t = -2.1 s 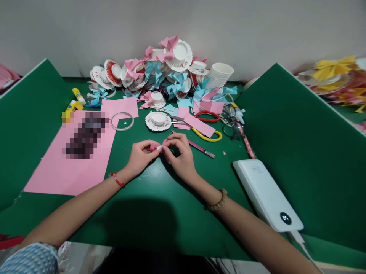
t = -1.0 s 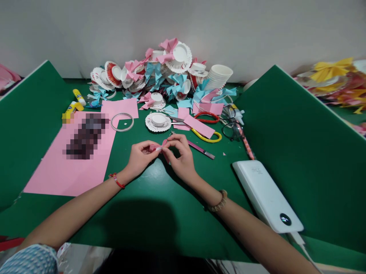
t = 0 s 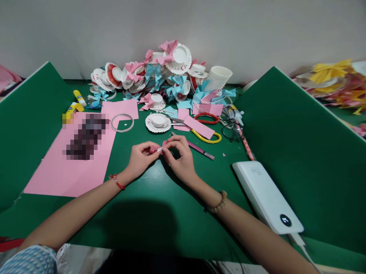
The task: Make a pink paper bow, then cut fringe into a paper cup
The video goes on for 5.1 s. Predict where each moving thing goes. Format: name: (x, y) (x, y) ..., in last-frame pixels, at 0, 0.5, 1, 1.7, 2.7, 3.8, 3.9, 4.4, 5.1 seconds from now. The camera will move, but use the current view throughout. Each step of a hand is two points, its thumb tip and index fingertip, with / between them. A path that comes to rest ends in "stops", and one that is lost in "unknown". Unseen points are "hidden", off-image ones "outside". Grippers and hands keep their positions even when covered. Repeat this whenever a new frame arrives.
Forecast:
left hand: (164, 151)/(160, 151) (164, 154)/(161, 152) (162, 152)/(160, 154) (131, 137)/(125, 129) (162, 150)/(157, 143) (161, 151)/(155, 144) (160, 150)/(155, 144) (161, 154)/(157, 146) (163, 149)/(153, 142)
right hand: (165, 148)/(164, 151) (165, 148)/(165, 151) (162, 149)/(167, 155) (164, 151)/(168, 142) (162, 149)/(170, 141) (163, 151)/(170, 143) (163, 151)/(170, 144) (162, 152)/(168, 145) (163, 149)/(160, 151)

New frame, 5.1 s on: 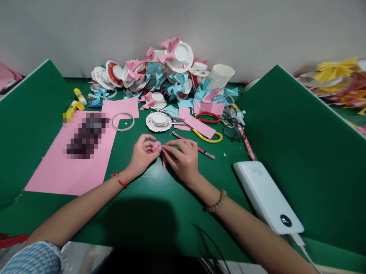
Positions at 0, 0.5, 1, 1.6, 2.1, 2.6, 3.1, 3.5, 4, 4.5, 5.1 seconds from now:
pink paper bow: (160, 149) (158, 150) (158, 151) (158, 150) (158, 150) (158, 150) (159, 151) (163, 150) (161, 151) (156, 146) (154, 156)
left hand: (164, 148)/(154, 141) (162, 152)/(155, 142) (161, 153)/(157, 144) (161, 152)/(156, 144) (162, 151)/(157, 144) (161, 150)/(156, 144) (162, 151)/(158, 145) (163, 151)/(154, 143) (161, 150)/(150, 141) (150, 149)/(158, 139) (151, 153)/(162, 147)
right hand: (164, 149)/(161, 150) (163, 149)/(161, 153) (163, 150)/(163, 154) (161, 150)/(162, 154) (162, 149)/(163, 154) (162, 149)/(163, 152) (163, 148)/(164, 153) (171, 144)/(171, 150) (151, 115)/(153, 119) (161, 136)/(162, 138) (158, 151)/(156, 155)

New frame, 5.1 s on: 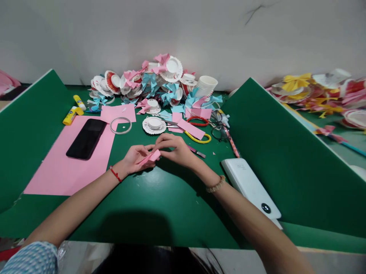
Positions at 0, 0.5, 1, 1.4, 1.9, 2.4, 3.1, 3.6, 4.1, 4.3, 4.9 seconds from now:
pink paper bow: (152, 156) (158, 105) (157, 104) (165, 115) (152, 140) (151, 141) (150, 145) (155, 143) (154, 141) (154, 140) (155, 138)
white fringed paper cup hat: (154, 125) (154, 125) (145, 126) (140, 125) (146, 121) (147, 124) (146, 130) (145, 131) (147, 128) (147, 127) (151, 123)
left hand: (149, 153)/(158, 148) (149, 140)/(158, 146) (158, 147)/(150, 136) (143, 128)/(140, 124) (146, 121)/(145, 121) (149, 124)/(148, 125) (150, 128)/(143, 133) (151, 129)/(144, 131) (147, 128)/(145, 127) (146, 127)/(142, 128) (162, 136)/(154, 121)
right hand: (155, 151)/(154, 154) (154, 127)/(159, 110) (143, 131)/(159, 108) (161, 120)/(164, 113) (162, 136)/(159, 140) (161, 133)/(160, 138) (162, 138)/(159, 143) (161, 137)/(161, 143) (160, 133)/(163, 140) (161, 132)/(163, 139) (159, 132)/(158, 131)

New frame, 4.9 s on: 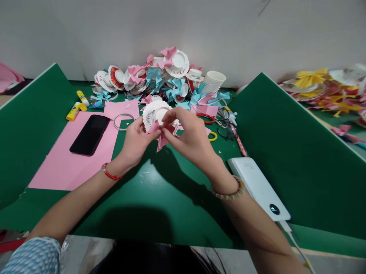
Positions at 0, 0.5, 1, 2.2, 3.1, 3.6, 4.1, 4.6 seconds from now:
pink paper bow: (160, 134) (162, 135) (156, 134) (153, 129) (158, 140) (153, 132) stops
white fringed paper cup hat: (157, 117) (162, 119) (158, 118) (152, 117) (161, 130) (156, 125) stops
left hand: (168, 132)/(159, 116) (164, 137)/(167, 124) (161, 136)/(162, 131) (162, 127)/(153, 124) (164, 138)/(161, 136) (160, 130)/(152, 130) (160, 129)/(153, 128) (158, 128)/(146, 132)
right hand: (164, 128)/(163, 127) (168, 128)/(167, 119) (165, 129)/(164, 118) (163, 125)/(166, 131) (160, 125)/(161, 131) (165, 124)/(167, 130) (163, 128)/(167, 134) (165, 124)/(167, 130)

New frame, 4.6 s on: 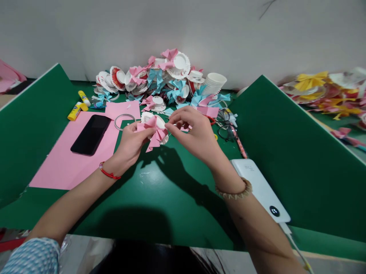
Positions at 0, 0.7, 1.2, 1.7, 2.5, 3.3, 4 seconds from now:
right hand: (167, 125)/(168, 131) (158, 130)/(164, 136) (157, 143)/(158, 137) (159, 136)/(157, 142) (166, 130)/(160, 135) (163, 133)/(165, 140) (155, 138)/(156, 136)

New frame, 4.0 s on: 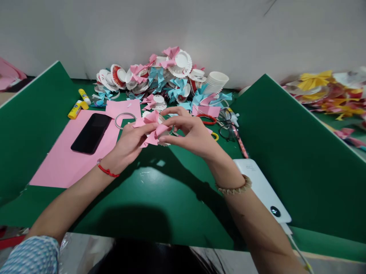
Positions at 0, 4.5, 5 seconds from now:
pink paper bow: (153, 127) (138, 62) (138, 62)
white fringed paper cup hat: (158, 125) (148, 58) (148, 58)
right hand: (156, 136)/(157, 135) (220, 85)/(213, 84) (222, 86)/(213, 86)

